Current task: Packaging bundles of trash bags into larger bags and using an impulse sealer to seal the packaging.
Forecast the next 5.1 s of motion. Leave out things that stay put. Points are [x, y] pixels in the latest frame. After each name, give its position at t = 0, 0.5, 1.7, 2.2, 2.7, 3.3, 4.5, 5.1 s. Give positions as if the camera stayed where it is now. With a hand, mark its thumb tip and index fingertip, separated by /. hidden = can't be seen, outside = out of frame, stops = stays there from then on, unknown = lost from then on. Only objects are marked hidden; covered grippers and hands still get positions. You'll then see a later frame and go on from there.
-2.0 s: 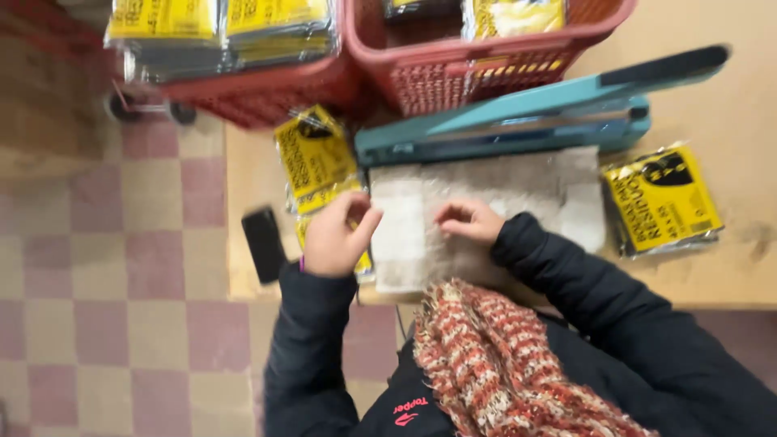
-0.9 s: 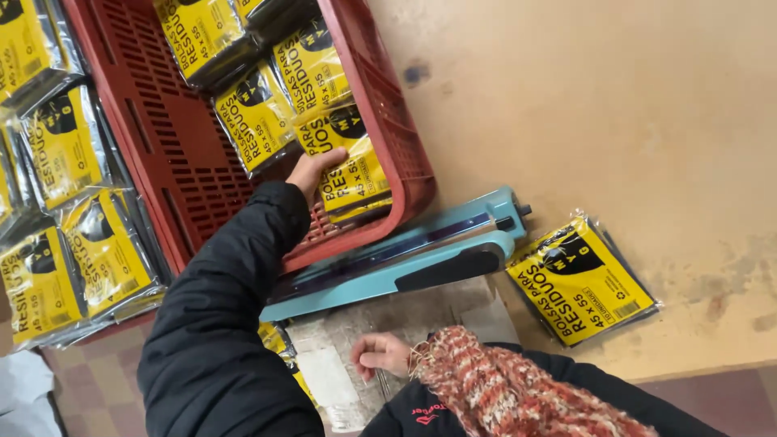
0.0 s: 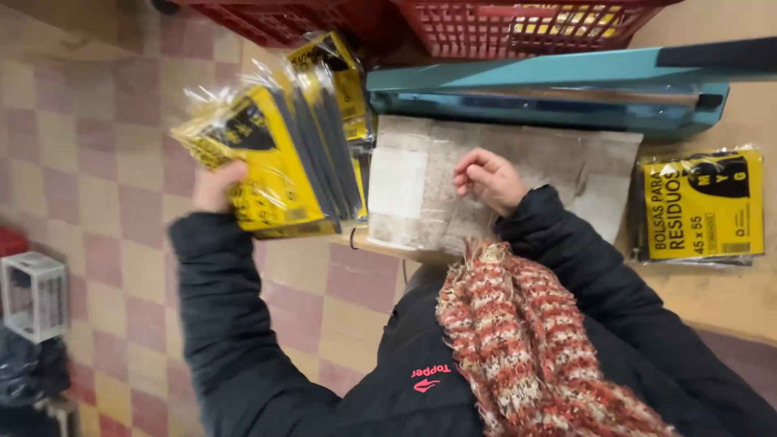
teal impulse sealer: [552, 91] [552, 91] hidden hidden [507, 99] [517, 104] [533, 78] [533, 78]
stack of yellow trash bag packs: [273, 155] [337, 192] [341, 186] stops
left hand: [238, 167]/[236, 143] [340, 184]/[319, 155] [497, 228]/[487, 230] [549, 230]/[547, 182] [518, 120]/[506, 94] [517, 118]/[494, 73] [497, 103]/[491, 79] [516, 119]/[525, 73]
right hand: [470, 168]/[462, 168] [351, 233]/[340, 201] unknown

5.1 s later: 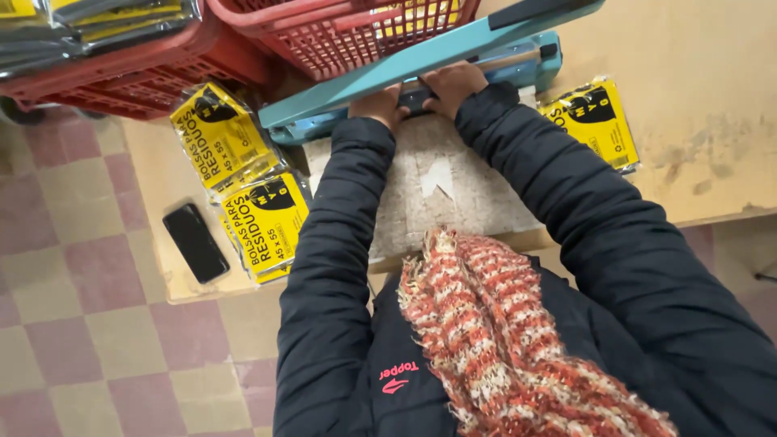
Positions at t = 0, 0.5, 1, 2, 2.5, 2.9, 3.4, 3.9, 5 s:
left hand: [408, 108]/[400, 66] [387, 116]/[383, 63] [383, 91]/[383, 57] [390, 103]/[390, 67] [406, 114]/[392, 78] [406, 124]/[386, 84] [407, 128]/[389, 83] [406, 127]/[388, 83] [446, 185]/[423, 129]
right hand: [423, 106]/[423, 76] [444, 91]/[437, 59] [448, 105]/[443, 63] [443, 111]/[430, 73] [427, 103]/[421, 70] [437, 106]/[439, 66] [439, 106]/[438, 68] [438, 105]/[438, 67] [454, 22]/[464, 10]

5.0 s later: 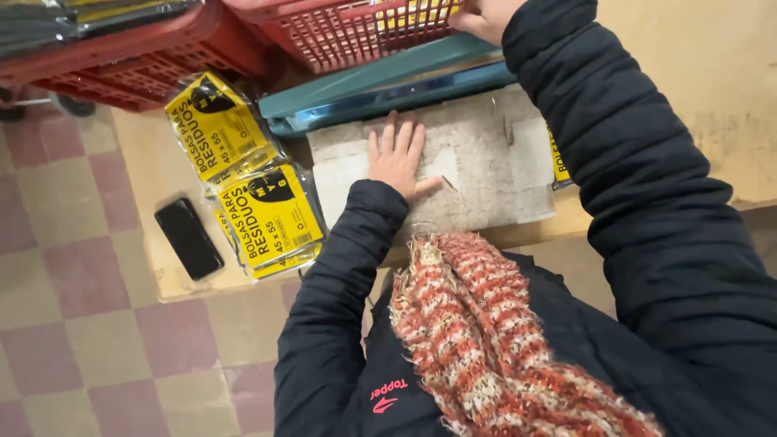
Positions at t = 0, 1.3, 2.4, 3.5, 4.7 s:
teal impulse sealer: [407, 85] [412, 89] [417, 68] stops
yellow trash bag pack: [272, 215] [274, 214] [283, 208] [396, 204] [379, 147]
yellow trash bag pack: hidden hidden hidden [465, 192] [475, 114]
yellow trash bag pack: hidden hidden hidden [452, 138] [483, 193]
left hand: [441, 182]/[418, 126] [255, 209]/[221, 222] [268, 190]/[248, 182] [354, 161]/[358, 158] [323, 123]/[314, 128]
right hand: [449, 20]/[458, 9] [461, 47]/[480, 31] [463, 16]/[470, 7] [498, 134]/[497, 136] [510, 50]/[513, 48]

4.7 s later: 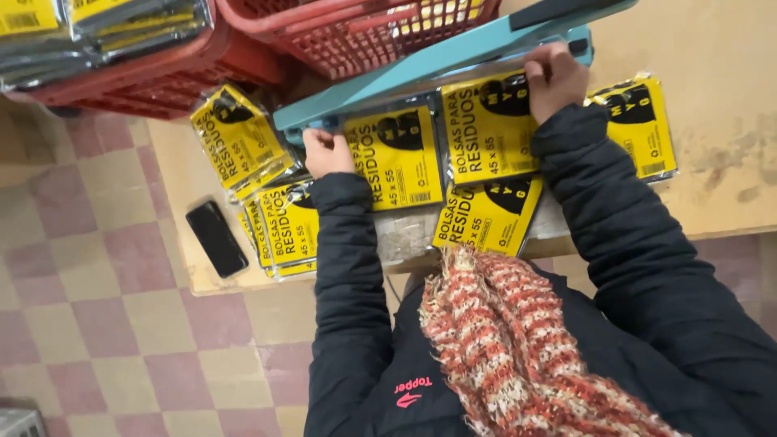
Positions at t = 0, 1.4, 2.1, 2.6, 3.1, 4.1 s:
teal impulse sealer: [435, 70] [435, 70] [412, 97] hidden hidden [414, 96]
yellow trash bag pack: [488, 216] [488, 216] [488, 216] [493, 222] [377, 243] [297, 214]
left hand: [338, 134]/[329, 138] [463, 190]/[444, 130] [481, 212]/[449, 186] [463, 217]/[447, 210] [352, 258]/[334, 235] [405, 175]/[407, 189]
right hand: [531, 59]/[535, 56] [480, 129]/[494, 86] [477, 50]/[486, 36] unknown

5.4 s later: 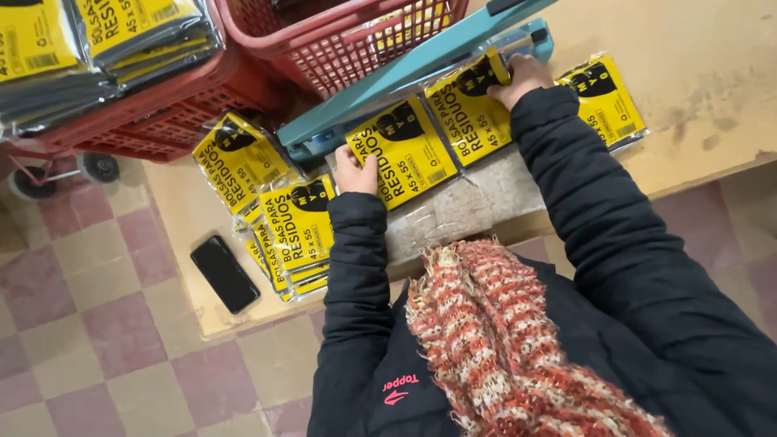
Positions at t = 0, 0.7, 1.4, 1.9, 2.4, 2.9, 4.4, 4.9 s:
yellow trash bag pack: [401, 152] [478, 170] [544, 174] [552, 157] [603, 163] [593, 113] hidden hidden
yellow trash bag pack: [474, 109] [506, 153] [555, 196] [577, 179] [589, 165] [586, 111] [603, 104] [603, 104]
yellow trash bag pack: [301, 222] [301, 222] [301, 222] [301, 222] [301, 222] [301, 222] [325, 226] [312, 223]
left hand: [372, 153]/[359, 147] [452, 161]/[454, 143] [543, 127]/[524, 133] [451, 145]/[410, 100] [554, 138]/[554, 133] [550, 124]/[552, 118] [300, 217]/[281, 229] [286, 229]/[271, 227]
right hand: [490, 90]/[511, 68] [534, 129]/[516, 107] [569, 162]/[556, 157] [604, 142]/[606, 140] [610, 149]/[617, 142] [613, 81]/[611, 68] unknown

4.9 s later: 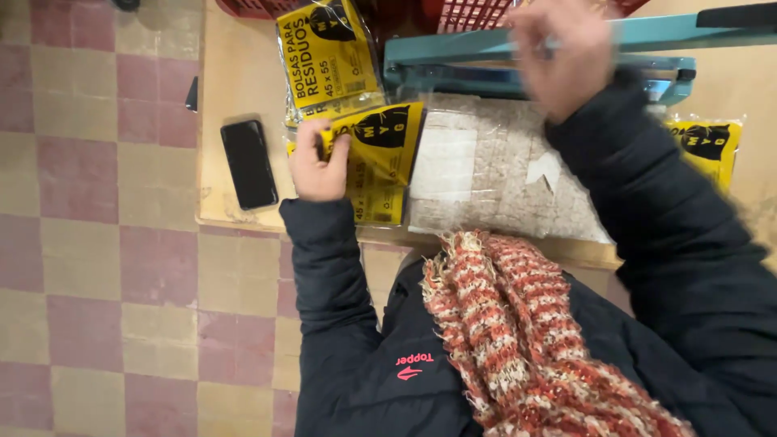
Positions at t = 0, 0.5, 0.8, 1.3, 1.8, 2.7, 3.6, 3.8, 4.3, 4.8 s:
yellow trash bag pack: [374, 146] [442, 147] [453, 146] [450, 160] [481, 127] [472, 126] [472, 126] [472, 126] [473, 128] [455, 125]
yellow trash bag pack: hidden [519, 126] [588, 153] [608, 148] [608, 148] [581, 150] [584, 153] [586, 155] [569, 137] [565, 126]
yellow trash bag pack: hidden hidden hidden [517, 183] [506, 196] [355, 146] [375, 148] stops
left hand: [349, 139]/[334, 130] [402, 138]/[391, 124] [421, 123]/[413, 113] [418, 140]/[411, 129] [451, 145]/[437, 108] [435, 113]/[408, 103] [541, 119]/[529, 88] [545, 116]/[548, 115] [488, 88]/[475, 80] [434, 76]/[421, 84]

